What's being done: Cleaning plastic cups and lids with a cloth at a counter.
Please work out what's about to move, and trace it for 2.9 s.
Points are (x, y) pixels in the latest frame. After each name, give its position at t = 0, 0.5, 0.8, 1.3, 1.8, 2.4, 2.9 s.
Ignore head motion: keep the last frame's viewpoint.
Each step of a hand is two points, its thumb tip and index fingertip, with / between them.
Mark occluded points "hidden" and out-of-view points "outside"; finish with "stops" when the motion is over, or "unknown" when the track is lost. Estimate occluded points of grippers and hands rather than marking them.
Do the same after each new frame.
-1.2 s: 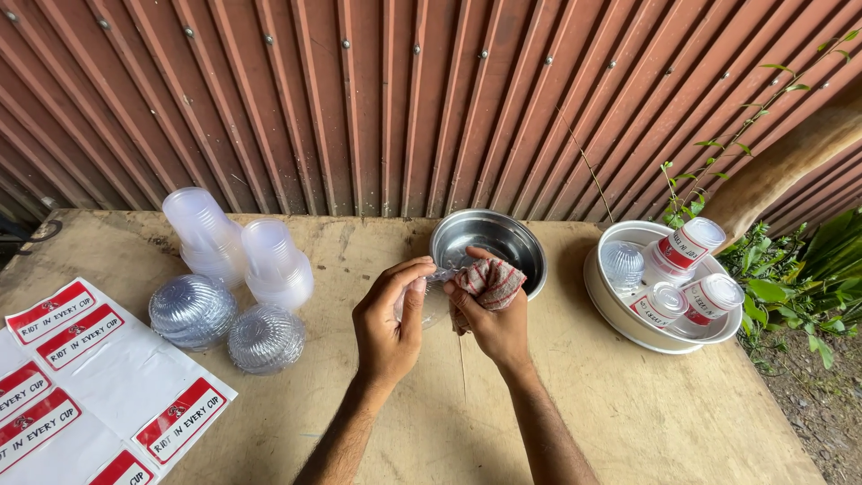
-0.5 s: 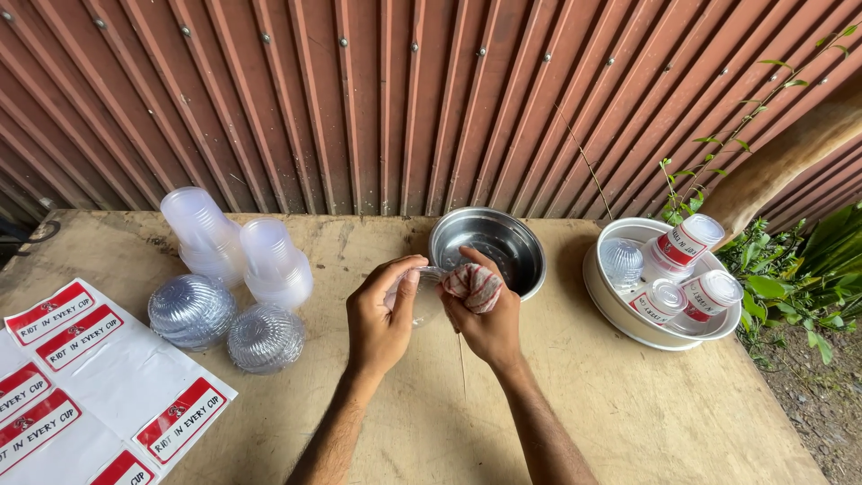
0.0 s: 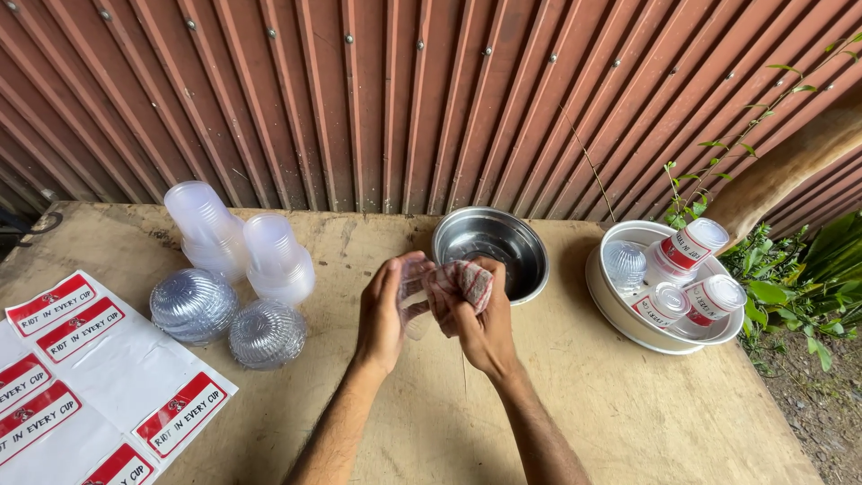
clear plastic dome lid: (416, 288) (416, 294) (424, 298) (432, 306) hidden hidden (453, 316)
red checkered cloth: (465, 287) (431, 307) (437, 324) (455, 331) (456, 308) (462, 320) (534, 318)
left hand: (391, 260)/(418, 254) (401, 264)/(427, 256) (417, 275)/(437, 267) (437, 306)/(467, 286) (436, 266)/(442, 257) (447, 287)/(459, 263) (472, 324)/(469, 291)
right hand: (449, 302)/(461, 271) (428, 321)/(410, 304) (428, 325)/(426, 327) (448, 296)/(435, 298) (444, 290)/(446, 300) (461, 290)/(455, 284) (551, 294)/(535, 294)

